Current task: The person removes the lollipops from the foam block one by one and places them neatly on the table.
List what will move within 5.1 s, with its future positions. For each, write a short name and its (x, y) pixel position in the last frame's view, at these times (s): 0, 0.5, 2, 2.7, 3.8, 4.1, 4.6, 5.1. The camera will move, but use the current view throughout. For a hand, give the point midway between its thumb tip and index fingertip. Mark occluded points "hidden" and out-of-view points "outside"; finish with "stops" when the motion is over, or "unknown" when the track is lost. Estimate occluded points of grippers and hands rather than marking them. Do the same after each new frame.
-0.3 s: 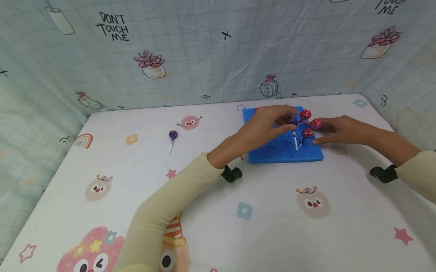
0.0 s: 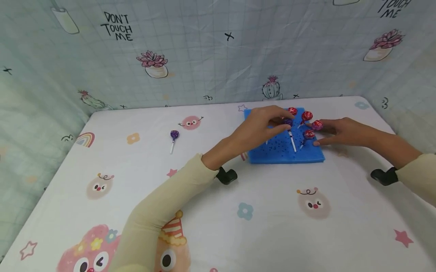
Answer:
purple lollipop: (288, 125) (268, 129) (200, 145) (191, 136) (187, 135) stops
left hand: (290, 124) (268, 128) (198, 145) (189, 135) (186, 134) stops

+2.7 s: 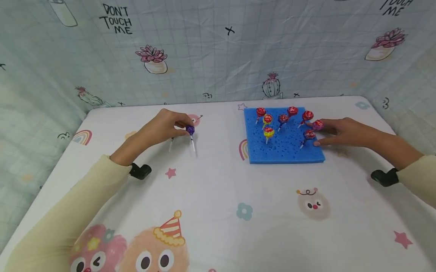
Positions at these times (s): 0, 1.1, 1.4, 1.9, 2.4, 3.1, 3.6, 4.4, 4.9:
left hand: (188, 131) (185, 130) (184, 132) (184, 132) (184, 132) (207, 127) (225, 129) (256, 135) (292, 138)

